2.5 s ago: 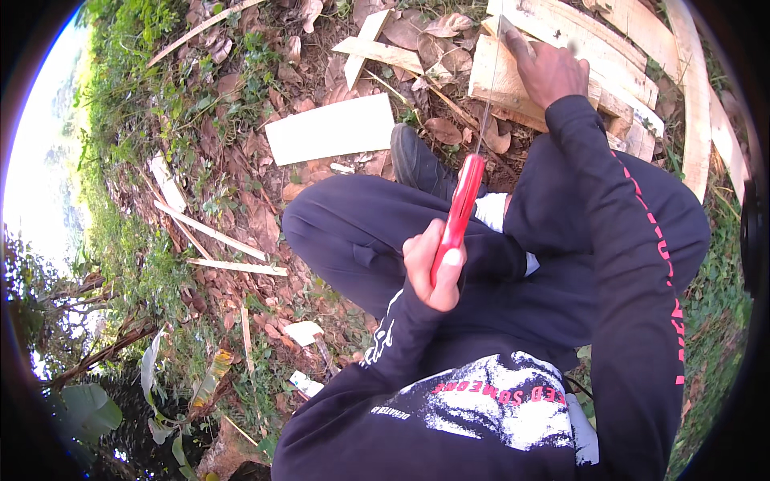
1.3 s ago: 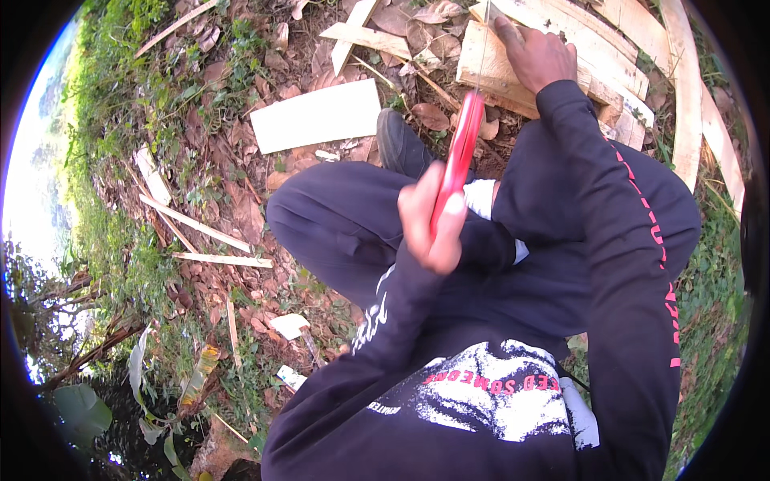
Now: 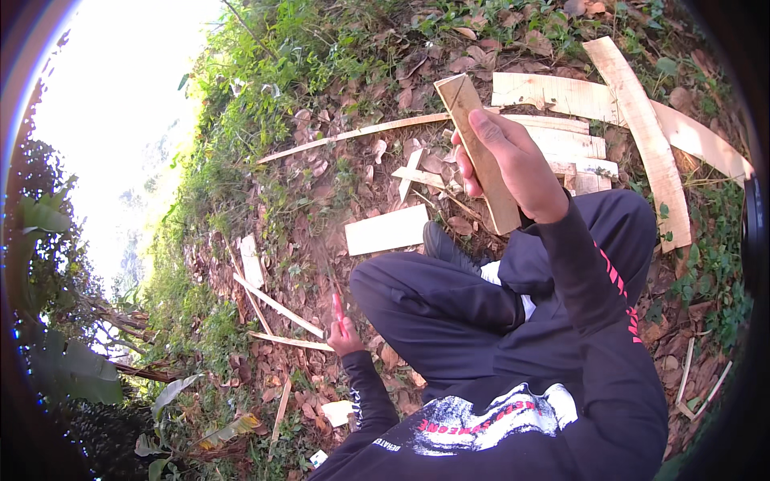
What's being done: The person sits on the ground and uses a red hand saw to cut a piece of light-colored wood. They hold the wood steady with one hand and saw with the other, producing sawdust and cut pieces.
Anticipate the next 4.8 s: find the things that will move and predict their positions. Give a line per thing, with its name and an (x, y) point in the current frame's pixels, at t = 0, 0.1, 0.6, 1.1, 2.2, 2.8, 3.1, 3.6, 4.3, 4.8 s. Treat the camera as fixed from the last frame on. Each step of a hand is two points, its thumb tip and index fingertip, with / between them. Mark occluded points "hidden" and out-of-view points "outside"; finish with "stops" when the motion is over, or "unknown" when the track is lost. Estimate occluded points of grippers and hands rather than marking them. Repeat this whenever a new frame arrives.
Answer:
red-handled hand saw: (334, 289) (358, 310) (360, 303) (321, 300) (463, 179) (469, 184) (469, 180) (468, 174) (462, 168) (473, 149)
short light wooden slat: (478, 154) (479, 161) (489, 166) (489, 153) (499, 164) (494, 163) stops
left hand: (345, 320)/(347, 325) (373, 329)/(369, 328) (403, 330)/(401, 330) (331, 334)/(338, 335) (464, 226)/(473, 235) (471, 233)/(478, 244) (472, 232)/(477, 241) (470, 228)/(474, 236) (471, 219)/(476, 228) (474, 199)/(476, 203)
right hand: (474, 111)/(460, 146) (474, 115)/(459, 152) (489, 109)/(463, 152) (486, 146)/(488, 141) (496, 143)/(510, 159) (488, 155)/(500, 157) (489, 148)/(503, 152) stops

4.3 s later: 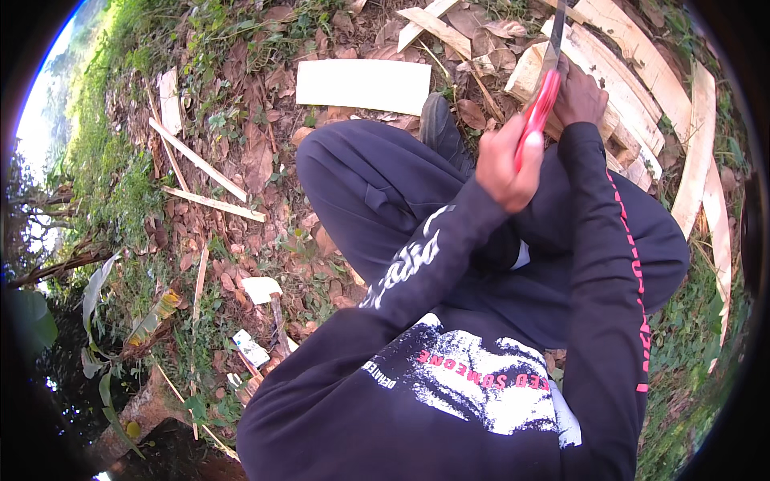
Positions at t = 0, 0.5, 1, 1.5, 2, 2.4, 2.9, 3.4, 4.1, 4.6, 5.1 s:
red-handled hand saw: (553, 67) (578, 56) (524, 62) outside (423, 4) (431, 11) stops
short light wooden slat: (552, 72) (549, 71) (546, 69) (576, 94) stops
left hand: (533, 140)/(527, 151) (545, 114)/(539, 118) (494, 117)/(499, 119) (421, 37)/(414, 29) (454, 50)/(426, 20) (462, 60)/(435, 25) (457, 57)/(429, 22) (462, 59)/(433, 24) stops
right hand: (561, 56)/(562, 62) (559, 52)/(560, 62) (549, 53)/(555, 62) (697, 181)/(692, 178) (690, 191)/(685, 189) (688, 193)/(682, 194) stops

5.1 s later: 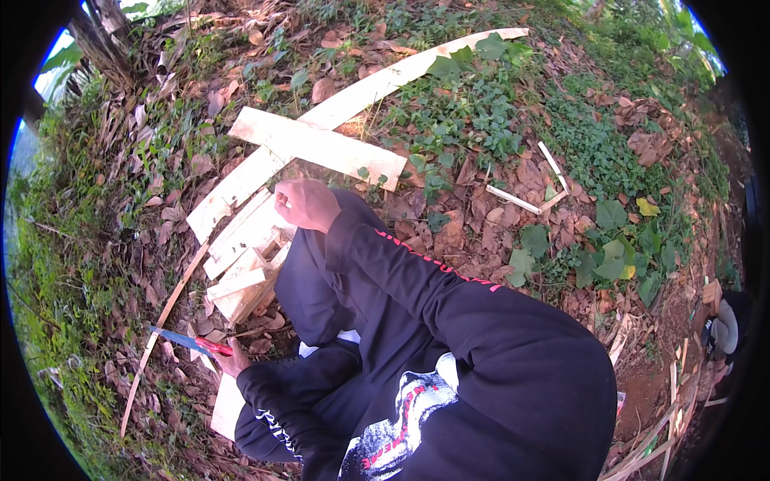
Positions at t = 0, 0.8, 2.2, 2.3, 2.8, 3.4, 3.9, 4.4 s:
left hand: (231, 338)/(209, 346) (231, 339)/(208, 346) (231, 338)/(210, 346) (231, 338)/(209, 346) (232, 338)/(210, 347) (233, 338)/(213, 347) (240, 336)/(225, 345) (238, 334)/(217, 343)

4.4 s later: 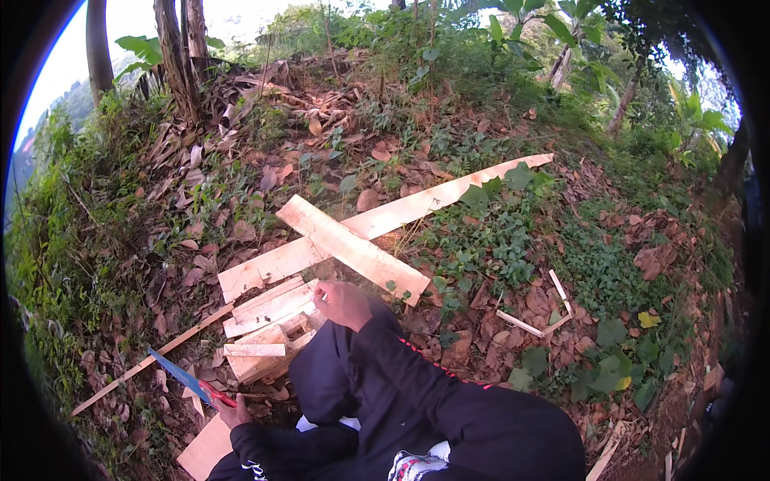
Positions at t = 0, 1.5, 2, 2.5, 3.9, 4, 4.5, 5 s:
left hand: (237, 394)/(213, 393) (238, 395)/(215, 395) (237, 395)/(212, 394) (236, 395)/(213, 394) (252, 389)/(236, 396) (252, 389)/(235, 396) stops

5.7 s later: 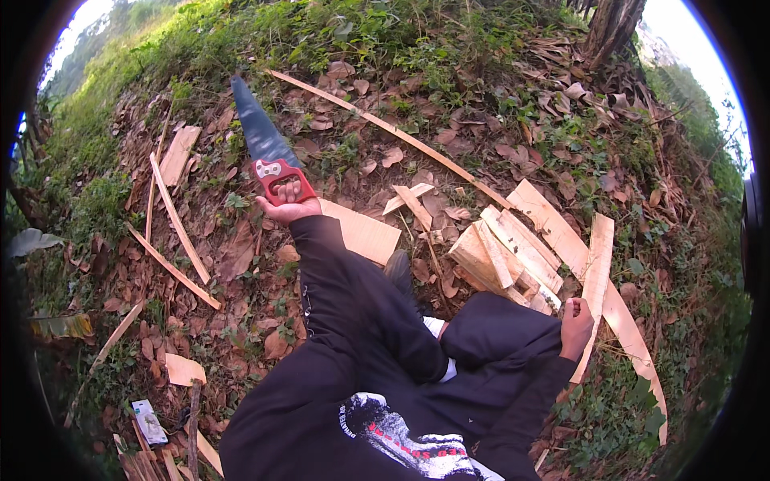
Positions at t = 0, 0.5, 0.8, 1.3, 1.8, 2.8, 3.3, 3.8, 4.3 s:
red-handled hand saw: (267, 147) (309, 145) (315, 152) (353, 152) (367, 143) (375, 141) (363, 139) (367, 130) (369, 129)
left hand: (260, 194)/(278, 193) (275, 172)/(289, 178) (289, 173)/(300, 180) (316, 163)/(325, 173) (348, 161)/(350, 176) (363, 163)/(361, 173) stops

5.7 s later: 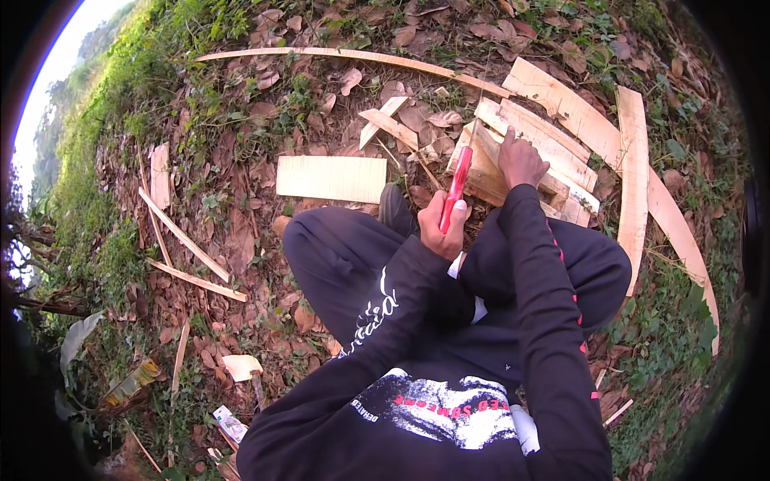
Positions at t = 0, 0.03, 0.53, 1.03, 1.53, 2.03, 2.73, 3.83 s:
red-handled hand saw: (468, 147) (467, 147) (471, 152) (474, 133) (474, 132) (459, 143) (471, 153) (473, 130)
left hand: (460, 201)/(456, 211) (460, 201)/(456, 212) (458, 204)/(459, 217) (463, 191)/(462, 204) (459, 193)/(459, 203) (460, 194)/(463, 207) (455, 216)/(455, 223) (460, 193)/(459, 201)
right hand: (511, 130)/(513, 152) (510, 130)/(513, 152) (495, 125)/(498, 149) (494, 123)/(497, 150) (492, 122)/(495, 147) (492, 129)/(497, 145) stops

